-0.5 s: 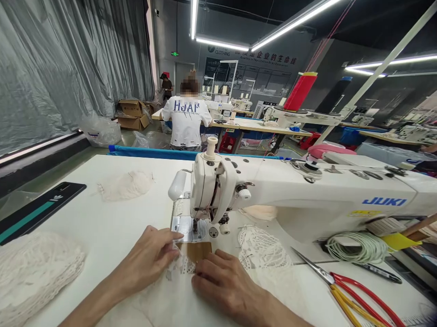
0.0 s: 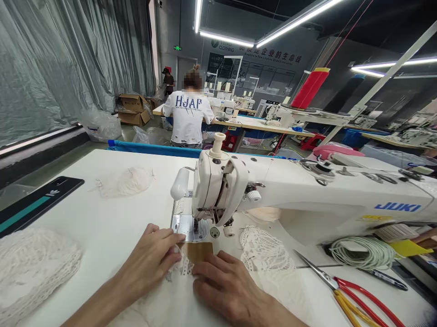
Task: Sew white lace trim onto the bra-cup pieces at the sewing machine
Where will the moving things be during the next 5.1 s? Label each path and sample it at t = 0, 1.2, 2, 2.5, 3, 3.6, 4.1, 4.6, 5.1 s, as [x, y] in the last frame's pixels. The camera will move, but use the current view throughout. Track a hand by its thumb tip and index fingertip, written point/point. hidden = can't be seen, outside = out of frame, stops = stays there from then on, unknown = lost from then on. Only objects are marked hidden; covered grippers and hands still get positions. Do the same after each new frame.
white lace and mesh bra-cup piece: [175, 280] [172, 271] [178, 232] [176, 225] [171, 223] [171, 223] [171, 220] [172, 214] [175, 275]
left hand: [179, 248]/[188, 239] [165, 227]/[178, 215] unknown
right hand: [201, 280]/[200, 288] [194, 285]/[194, 280] [187, 290]/[197, 251] [191, 290]/[198, 249] [195, 290]/[199, 257] [198, 288]/[200, 259] [197, 285]/[199, 254] [196, 283]/[198, 249] outside/[194, 279]

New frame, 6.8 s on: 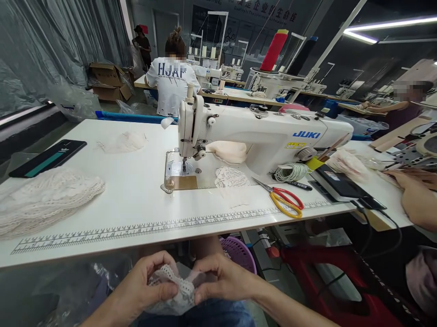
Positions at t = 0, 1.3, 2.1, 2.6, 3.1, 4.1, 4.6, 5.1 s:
white lace and mesh bra-cup piece: [178, 291] [175, 282] [176, 283] [175, 278] [179, 281] [180, 277] [179, 282] [183, 280]
left hand: [183, 284]/[175, 274] [178, 265]/[167, 282] [183, 275]/[175, 288] [184, 280]/[176, 287] [184, 292]/[183, 282] [179, 276]/[176, 290] [182, 269]/[180, 284] [176, 264]/[174, 279]
right hand: [195, 306]/[187, 292] [187, 285]/[190, 286] [186, 285]/[188, 289] [187, 291]/[193, 288] [182, 283]/[186, 285] [187, 274]/[185, 277] [186, 292]/[189, 287] [198, 298]/[202, 296]

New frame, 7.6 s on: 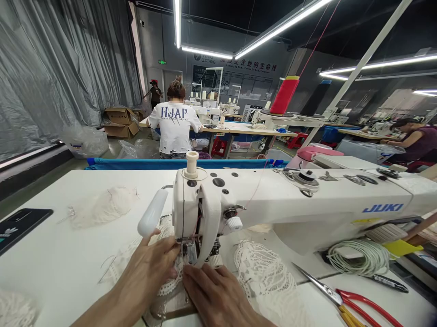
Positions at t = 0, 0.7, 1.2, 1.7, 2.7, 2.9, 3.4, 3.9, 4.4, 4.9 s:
white lace and mesh bra-cup piece: [157, 263] [151, 257] [152, 256] [152, 255] [171, 289] [206, 323] [190, 306] [195, 277] [193, 275] [197, 270]
right hand: [192, 292]/[183, 277] [196, 290]/[186, 285] [196, 287]/[187, 283] [191, 289]/[187, 276] outside/[192, 275] [210, 286]/[205, 272] [188, 319]/[193, 281] [211, 266]/[195, 263] [193, 319]/[198, 303] [196, 299]/[198, 310]

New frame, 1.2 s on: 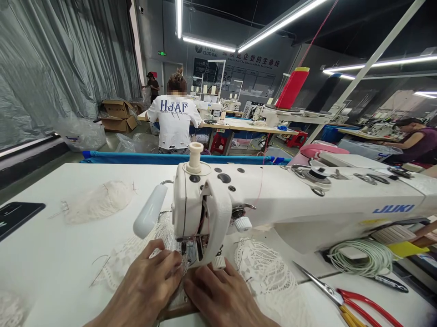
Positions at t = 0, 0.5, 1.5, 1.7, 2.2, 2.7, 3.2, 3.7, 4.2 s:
white lace and mesh bra-cup piece: [149, 254] [149, 253] [169, 289] [206, 325] [189, 307] [195, 277] [193, 274] [196, 269] [198, 268]
right hand: [196, 287]/[186, 282] [190, 289]/[186, 275] outside/[192, 275] [210, 286]/[205, 272] [186, 320]/[192, 281] [211, 265]/[194, 262] [193, 321]/[197, 304] [196, 301]/[197, 311] [194, 302]/[201, 311]

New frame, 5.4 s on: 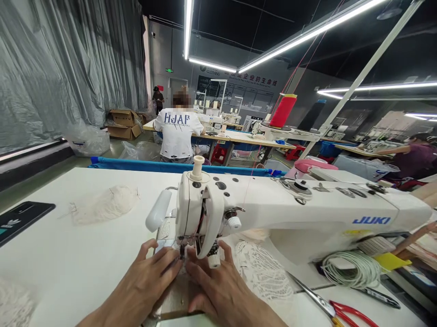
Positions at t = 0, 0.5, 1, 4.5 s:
left hand: [179, 270]/[186, 263] [176, 271]/[184, 269] [159, 262]/[179, 252] unknown
right hand: [181, 313]/[186, 264] outside/[187, 286] [180, 313]/[186, 266] unknown

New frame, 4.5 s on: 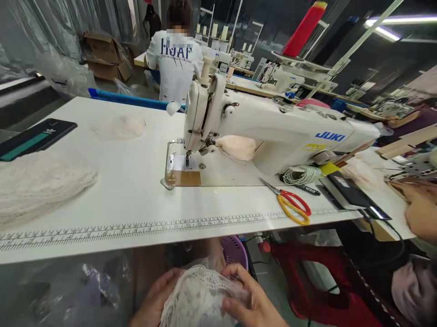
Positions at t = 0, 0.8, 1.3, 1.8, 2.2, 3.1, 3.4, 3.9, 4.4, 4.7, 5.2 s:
white lace and mesh bra-cup piece: [199, 298] [189, 303] [186, 299] [186, 292] [182, 294] [179, 304] [185, 304] [181, 311] [185, 266] [192, 283] [189, 293]
left hand: [184, 275]/[189, 282] [185, 290]/[191, 283] [185, 294]/[197, 284] [179, 297]/[185, 303] [168, 296]/[168, 312] [180, 318]/[174, 319] [175, 311]/[166, 326] [169, 313]/outside [178, 261]/[172, 260] [173, 276]/[167, 260] [187, 301]/[175, 315]
right hand: [225, 298]/[224, 280] [193, 287]/[193, 295] [191, 280]/[192, 290] [193, 289]/[190, 272] [186, 318]/[187, 300] [188, 320]/[184, 312] [199, 320]/[194, 305] [196, 316]/[194, 311] [177, 287]/[169, 279] [193, 276]/[192, 279] [193, 301]/[193, 294]

